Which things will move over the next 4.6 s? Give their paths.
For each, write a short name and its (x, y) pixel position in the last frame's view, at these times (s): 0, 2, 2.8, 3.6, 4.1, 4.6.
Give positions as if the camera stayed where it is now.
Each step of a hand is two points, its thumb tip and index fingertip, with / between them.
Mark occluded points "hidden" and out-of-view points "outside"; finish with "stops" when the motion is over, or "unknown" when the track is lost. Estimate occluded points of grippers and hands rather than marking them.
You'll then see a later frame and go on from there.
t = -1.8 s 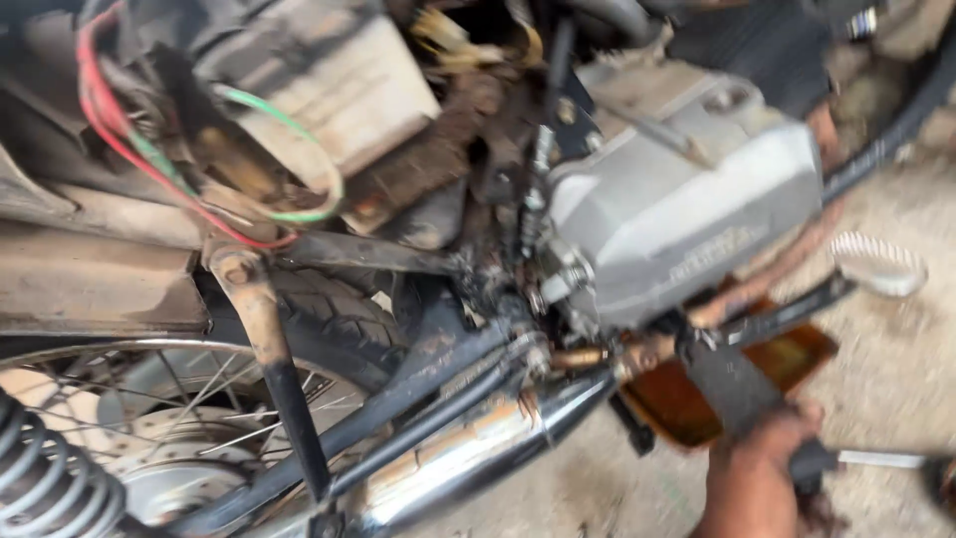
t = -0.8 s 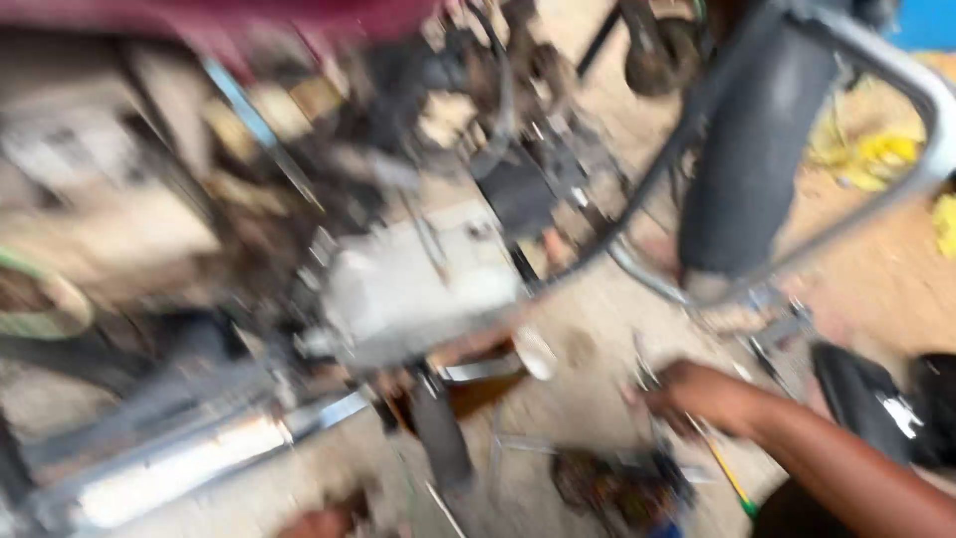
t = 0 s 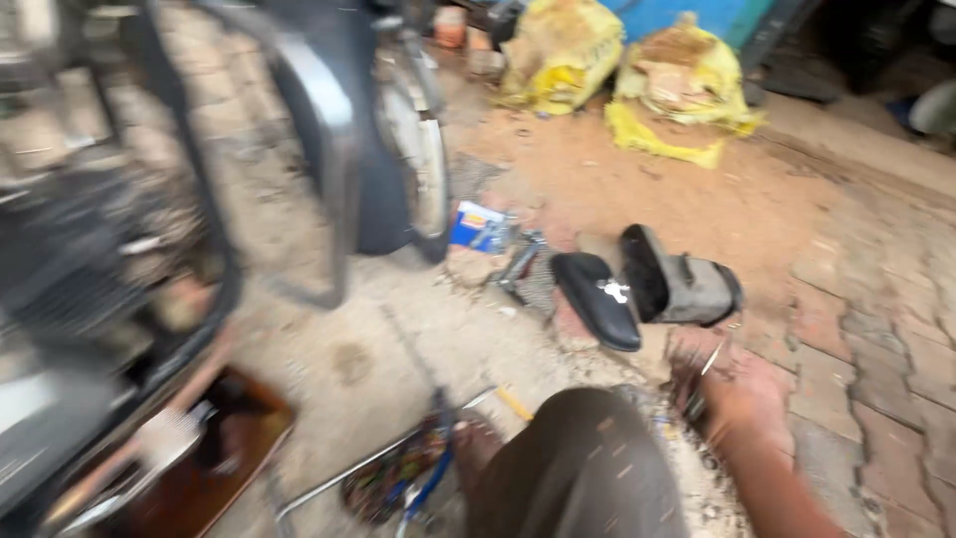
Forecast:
left hand: (180, 442)/(198, 458) (150, 513)/(142, 513) outside outside outside outside
right hand: (705, 356)/(693, 343) (415, 286)/(406, 288) (112, 353)/(182, 349) (73, 367)/(157, 355) (70, 367)/(151, 359) (53, 380)/(151, 363)

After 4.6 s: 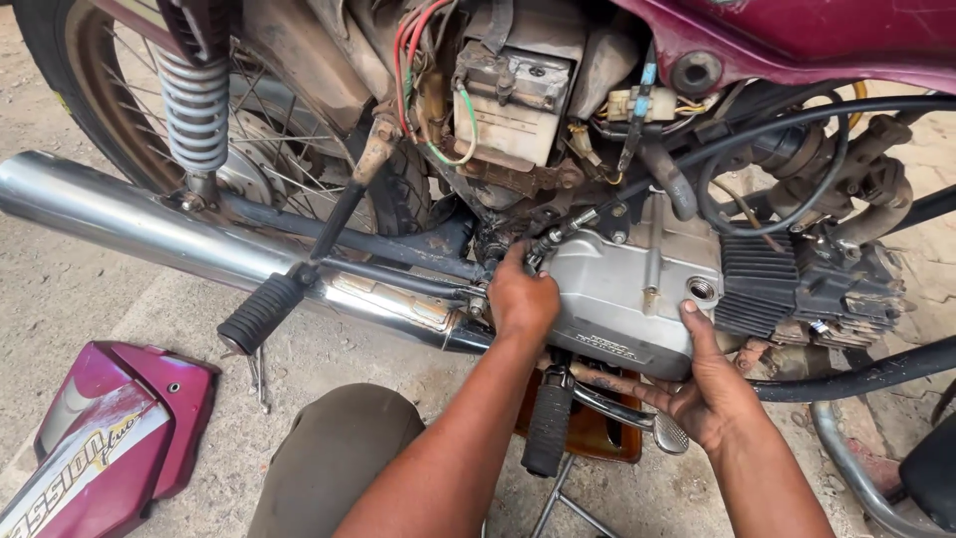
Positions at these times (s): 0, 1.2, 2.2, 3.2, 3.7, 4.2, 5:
T-handle socket wrench: (518, 509) (518, 509) (518, 509) (518, 509) (693, 493) (903, 474) (877, 418)
right hand: (682, 304)/(674, 327) (676, 314)/(674, 331) (706, 351)/(680, 362) unknown

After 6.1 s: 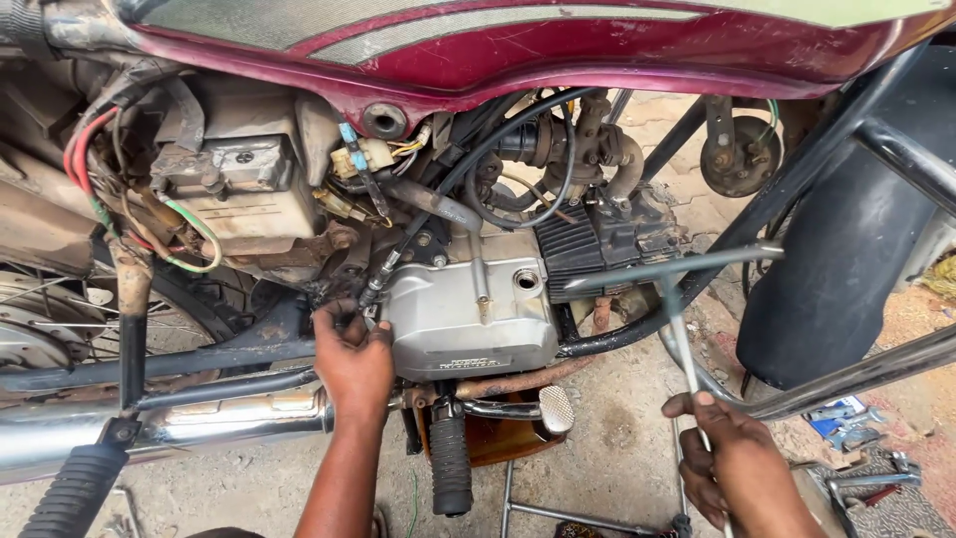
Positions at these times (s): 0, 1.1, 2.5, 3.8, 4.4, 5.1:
T-handle socket wrench: (683, 347) (667, 343) (678, 345) (699, 323) (665, 328) (658, 335)
right hand: (698, 392)/(667, 417) (691, 391)/(662, 422) (697, 389)/(663, 414) (721, 391)/(692, 399) (709, 401)/(681, 403) (695, 415)/(674, 422)

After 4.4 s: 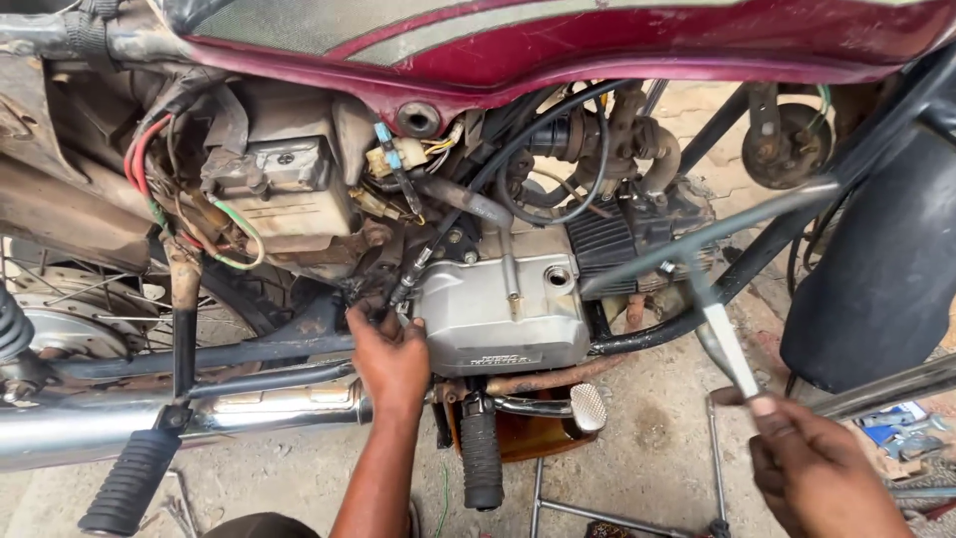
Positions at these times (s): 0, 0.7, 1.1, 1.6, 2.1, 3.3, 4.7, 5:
T-handle socket wrench: (720, 326) (704, 335) (699, 330) (696, 334) (722, 324) (699, 328) (713, 324) (698, 329)
right hand: (758, 403)/(727, 404) (743, 416)/(719, 423) (741, 418)/(722, 425) (748, 413)/(723, 420) (755, 400)/(727, 407) (753, 406)/(733, 421) (757, 388)/(728, 406) (746, 397)/(718, 413)

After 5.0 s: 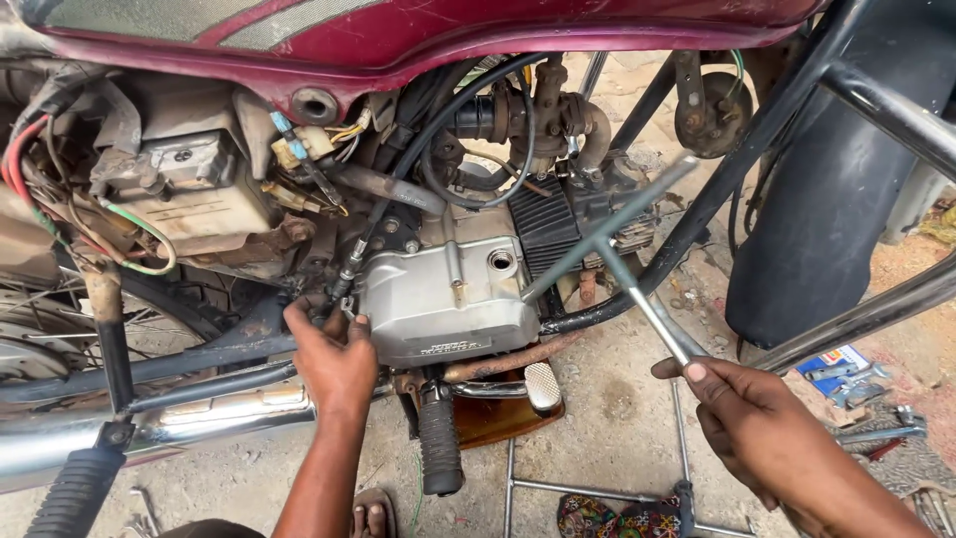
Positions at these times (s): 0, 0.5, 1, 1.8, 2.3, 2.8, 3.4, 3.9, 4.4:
T-handle socket wrench: (642, 302) (656, 351) (687, 348) hidden hidden hidden hidden hidden hidden
left hand: (359, 321)/(319, 303) (366, 317)/(325, 300) (363, 316)/(323, 303) (364, 307)/(334, 318) (362, 308)/(348, 330) (358, 303)/(349, 344) (357, 321)/(338, 318) (358, 315)/(346, 310) (362, 314)/(379, 316)
right hand: (690, 365)/(667, 383) (673, 383)/(645, 410) (700, 379)/(666, 403) unknown

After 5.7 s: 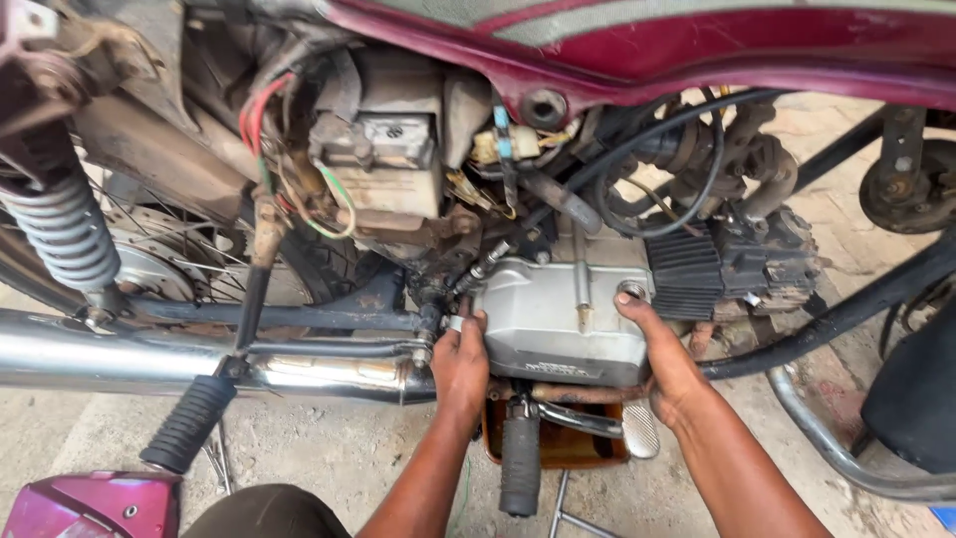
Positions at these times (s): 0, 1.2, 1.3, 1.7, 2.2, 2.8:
left hand: (476, 320)/(478, 340) (467, 310)/(442, 313) (463, 312)/(439, 309) (468, 311)/(447, 298) (472, 318)/(450, 299) (458, 372)/(446, 353)

